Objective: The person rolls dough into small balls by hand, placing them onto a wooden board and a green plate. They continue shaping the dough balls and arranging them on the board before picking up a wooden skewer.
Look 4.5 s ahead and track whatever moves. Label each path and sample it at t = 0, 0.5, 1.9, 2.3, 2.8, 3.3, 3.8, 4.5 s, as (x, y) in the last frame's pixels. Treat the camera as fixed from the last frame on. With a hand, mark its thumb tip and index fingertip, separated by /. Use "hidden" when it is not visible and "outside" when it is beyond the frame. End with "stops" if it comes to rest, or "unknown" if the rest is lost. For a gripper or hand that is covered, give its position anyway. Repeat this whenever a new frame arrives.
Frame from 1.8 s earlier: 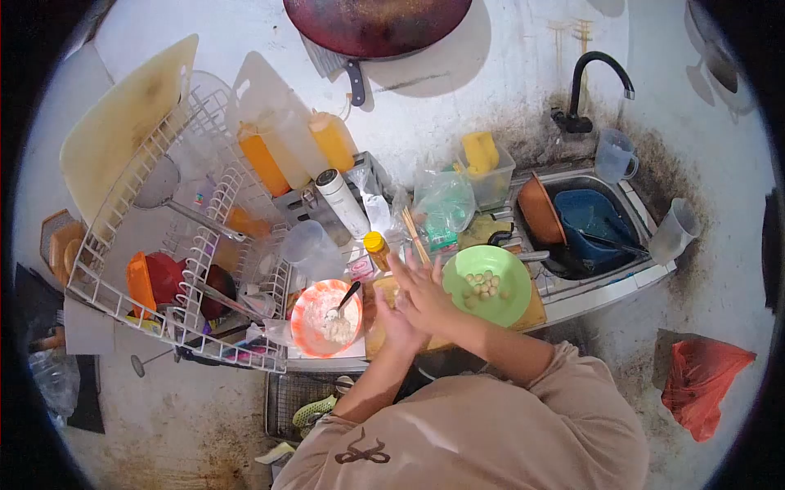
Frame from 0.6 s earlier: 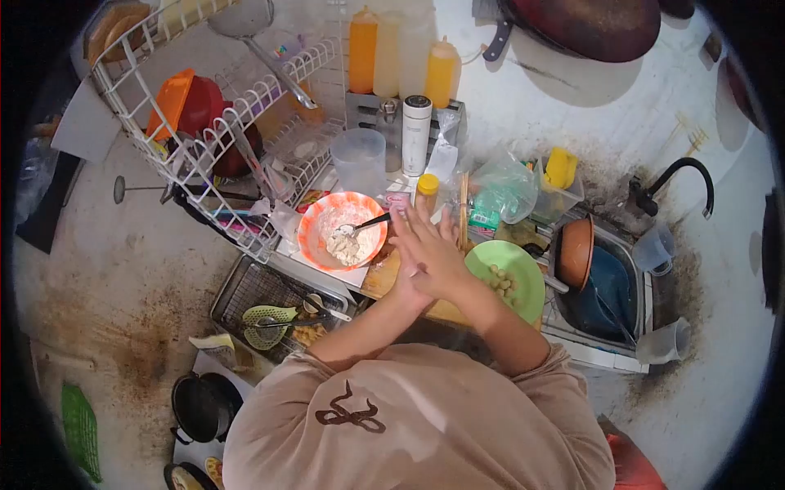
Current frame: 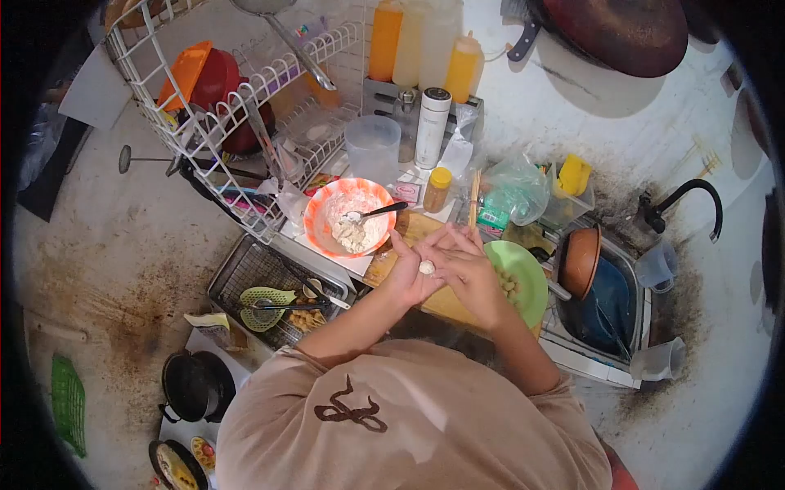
left hand: (388, 224)/(459, 222) (391, 230)/(450, 232) (301, 283)/(326, 262) (313, 283)/(339, 268) (323, 275)/(351, 266) (326, 272)/(355, 264) (328, 274)/(352, 271) (336, 276)/(356, 273)
right hand: (443, 272)/(426, 253) (445, 273)/(434, 250) (385, 272)/(397, 238) (386, 262)/(412, 229) (378, 265)/(405, 230) (371, 273)/(396, 232) (370, 279)/(392, 238) (426, 250)/(432, 225)

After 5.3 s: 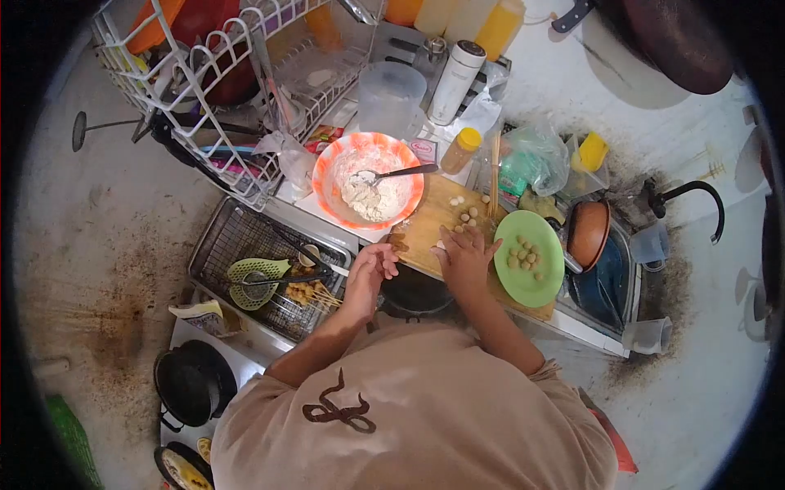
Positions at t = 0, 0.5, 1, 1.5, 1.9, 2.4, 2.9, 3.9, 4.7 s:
left hand: (371, 256)/(388, 245) (402, 259)/(413, 253) (427, 255)/(431, 241) (446, 264)/(449, 233) (423, 214)/(463, 218) (428, 218)/(479, 214) unknown
right hand: (436, 253)/(445, 232) (442, 261)/(456, 244) (452, 246)/(457, 236) (451, 249)/(443, 248) (458, 255)/(458, 232) (417, 274)/(424, 212) (419, 300)/(429, 224) (412, 279)/(418, 206) (448, 274)/(441, 262)

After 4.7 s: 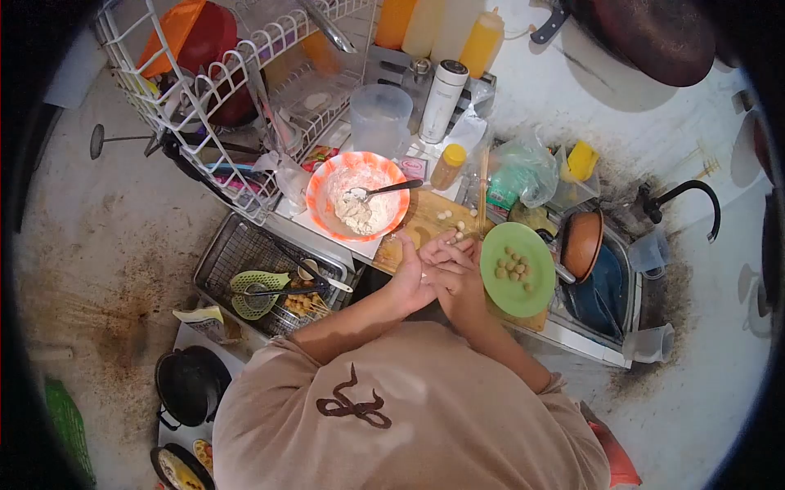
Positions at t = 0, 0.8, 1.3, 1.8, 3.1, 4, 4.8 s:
left hand: (398, 228)/(456, 231) (415, 224)/(462, 233) (430, 233)/(488, 260) (446, 224)/(492, 222) (424, 207)/(460, 186) (422, 315)/(427, 290) (383, 300)/(387, 286)
right hand: (429, 283)/(422, 271) (453, 283)/(456, 253) (451, 290)/(448, 275) (451, 256)/(461, 220) (461, 234)/(478, 195) (401, 238)/(404, 203) (388, 244)/(417, 203)

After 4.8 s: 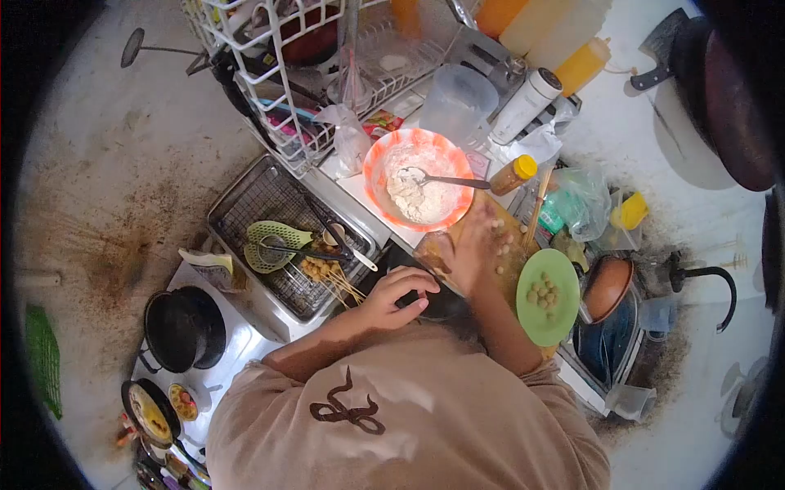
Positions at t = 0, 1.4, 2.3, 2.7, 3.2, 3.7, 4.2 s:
left hand: (425, 302)/(435, 289) (412, 301)/(420, 294) (376, 281)/(382, 276) (394, 231)/(393, 202) (413, 197)/(422, 171) (420, 192)/(421, 175) (440, 191)/(436, 165)
right hand: (436, 238)/(478, 205) (484, 247)/(494, 240) (403, 185)/(401, 174) (415, 174)/(418, 166) (424, 180)/(426, 177) (446, 167)/(442, 171) (445, 173)/(443, 166)

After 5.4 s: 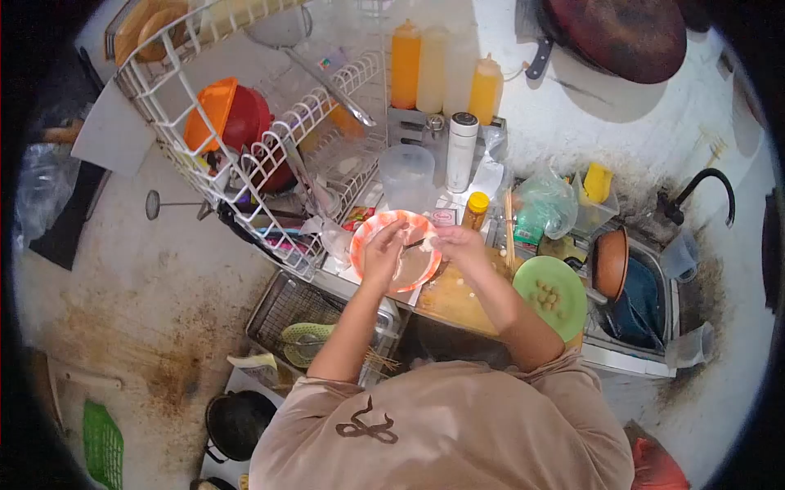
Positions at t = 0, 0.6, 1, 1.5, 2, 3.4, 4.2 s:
small white dough piece: (426, 245) (411, 263) (424, 266) hidden hidden hidden hidden
left hand: (400, 232)/(401, 216) (372, 237)/(403, 219) (402, 249)/(433, 235) (400, 259)/(426, 243) (433, 266)/(461, 248) (392, 299)/(426, 262) (402, 292)/(429, 256)
right hand: (432, 241)/(431, 235) (437, 281)/(423, 272) (435, 281)/(425, 248) (537, 245)/(512, 231) (493, 265)/(514, 231) (427, 393)/(391, 355) (421, 365)/(389, 328)

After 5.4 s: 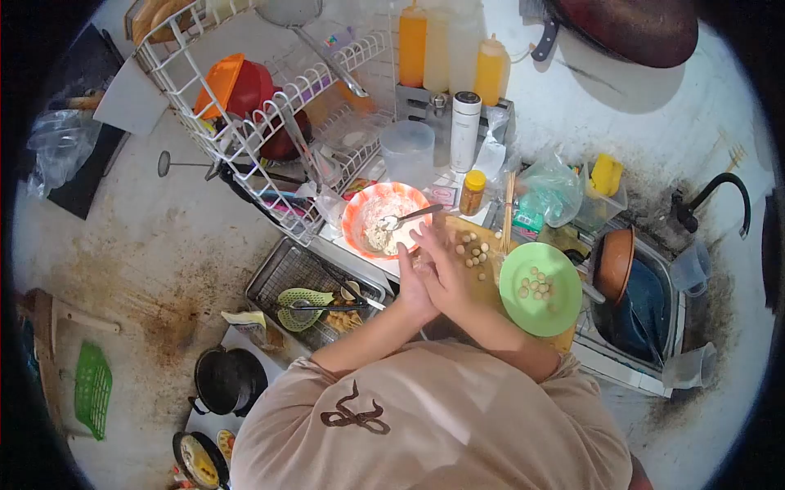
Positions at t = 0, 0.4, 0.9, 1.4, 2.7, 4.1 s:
left hand: (398, 242)/(438, 226) (400, 233)/(435, 219) (420, 237)/(462, 214) (402, 234)/(450, 220) (405, 237)/(439, 211) (391, 246)/(430, 232)
right hand: (421, 264)/(424, 228) (486, 229)/(479, 216) (404, 263)/(429, 207) (409, 320)/(400, 246) (420, 284)/(401, 227) (532, 224)/(521, 250)

